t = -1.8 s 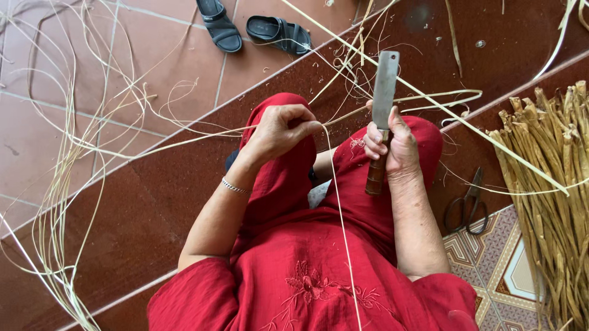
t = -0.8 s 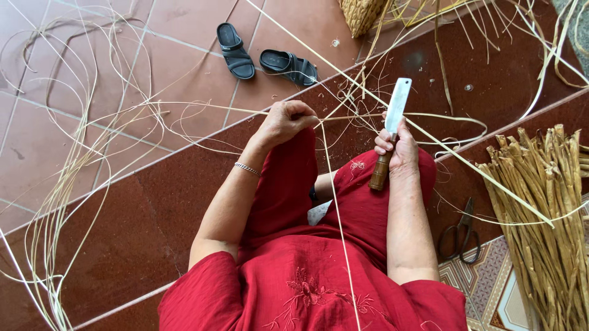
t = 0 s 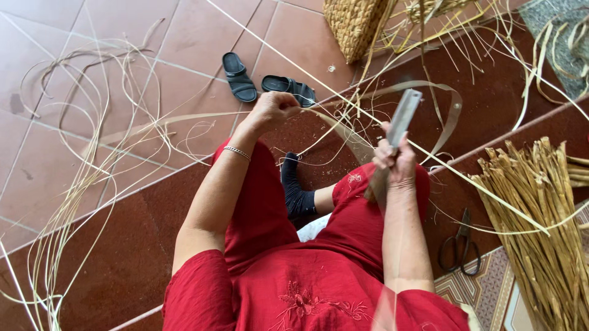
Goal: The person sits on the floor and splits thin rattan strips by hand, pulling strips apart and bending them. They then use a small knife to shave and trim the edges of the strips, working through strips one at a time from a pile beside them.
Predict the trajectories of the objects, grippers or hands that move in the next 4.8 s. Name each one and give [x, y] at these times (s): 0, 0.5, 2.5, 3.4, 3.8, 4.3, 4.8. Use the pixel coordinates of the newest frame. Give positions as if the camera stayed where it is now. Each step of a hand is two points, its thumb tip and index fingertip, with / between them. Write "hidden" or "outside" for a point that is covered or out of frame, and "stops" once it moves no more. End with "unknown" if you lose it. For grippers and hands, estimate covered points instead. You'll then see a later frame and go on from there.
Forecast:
wooden-handled knife: [393, 143] [363, 170] hidden [440, 183] [431, 159] [429, 149] [427, 146]
long thin rattan strip: [304, 109] [281, 67] [256, 197] [340, 194] [340, 170] [338, 156] [329, 138]
left hand: [304, 108]/[301, 105] [283, 65]/[281, 67] [282, 244]/[296, 231] [331, 192]/[329, 177] [335, 163]/[331, 155] [334, 148]/[328, 141] [326, 133]/[318, 127]
right hand: [410, 120]/[380, 113] [376, 150]/[350, 148] [377, 305]/[330, 283] [458, 193]/[412, 168] [454, 159]/[421, 136] [451, 139]/[424, 124] [449, 134]/[427, 122]

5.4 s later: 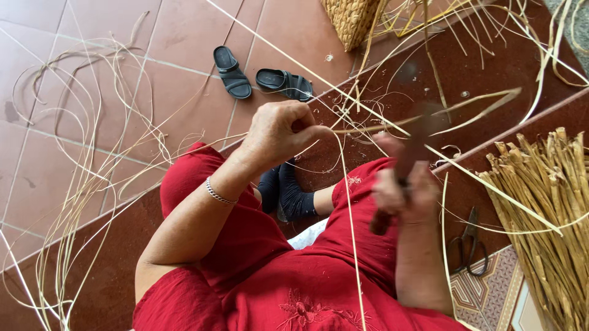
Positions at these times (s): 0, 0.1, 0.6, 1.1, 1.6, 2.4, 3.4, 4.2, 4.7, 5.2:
wooden-handled knife: [405, 167] [375, 163] [353, 156] [369, 142] [357, 143] [354, 144] [355, 143] [348, 161] outside [377, 296]
long thin rattan strip: [335, 133] [341, 137] [343, 142] [333, 128] [323, 134] [307, 137] [290, 133] [327, 150] outside [319, 317]
left hand: [328, 133]/[306, 128] [332, 136]/[310, 131] [339, 145]/[311, 142] [316, 127]/[308, 124] [315, 131]/[295, 128] [301, 138]/[284, 137] [291, 132]/[289, 128] [319, 152]/[317, 150] [253, 305]/[255, 300] [320, 279]/[306, 254]
right hand: [427, 167]/[378, 142] [396, 157]/[353, 140] [371, 146]/[341, 149] [387, 134]/[357, 125] [374, 130]/[346, 125] [362, 119]/[340, 118] [362, 114]/[341, 113] [361, 155]/[328, 144] [378, 314]/[318, 324] [397, 304]/[344, 310]

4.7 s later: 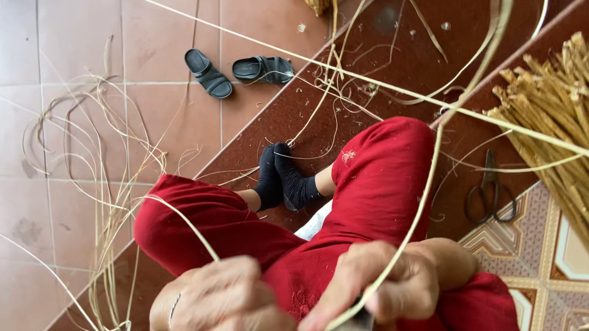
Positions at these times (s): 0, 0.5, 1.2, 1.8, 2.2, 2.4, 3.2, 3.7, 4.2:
wooden-handled knife: [357, 320] [381, 277] [411, 156] [414, 115] [402, 108] [409, 101] [338, 146] [348, 129] [348, 118]
long thin rattan strip: [324, 327] [318, 314] [321, 209] [317, 164] [317, 156] [310, 142] [322, 137] [310, 126] [311, 120]
left hand: [261, 309]/[261, 304] [310, 278]/[288, 257] [309, 212]/[294, 198] [303, 168]/[295, 164] [304, 158]/[297, 154] [300, 150]/[287, 148] [318, 139]/[295, 139] [298, 127]/[290, 124] [306, 126]/[286, 129]
right hand: [382, 296]/[326, 317] [403, 281]/[349, 298] [438, 149]/[383, 139] [438, 102]/[395, 100] [423, 88]/[387, 85] [430, 83]/[398, 79] [355, 137]/[320, 133] [364, 116]/[330, 119] [361, 103]/[333, 106]

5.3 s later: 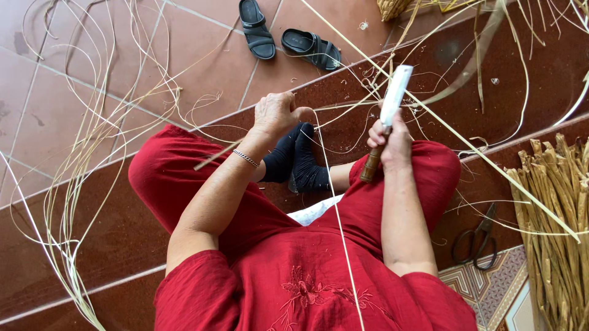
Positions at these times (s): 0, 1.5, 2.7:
wooden-handled knife: [387, 121] [348, 125] [360, 117]
long thin rattan strip: [315, 110] [336, 118] [330, 114]
left hand: [311, 112]/[291, 112] [327, 118]/[312, 122] [335, 108]/[317, 109]
right hand: [402, 98]/[376, 94] [350, 106]/[338, 112] [360, 88]/[348, 95]

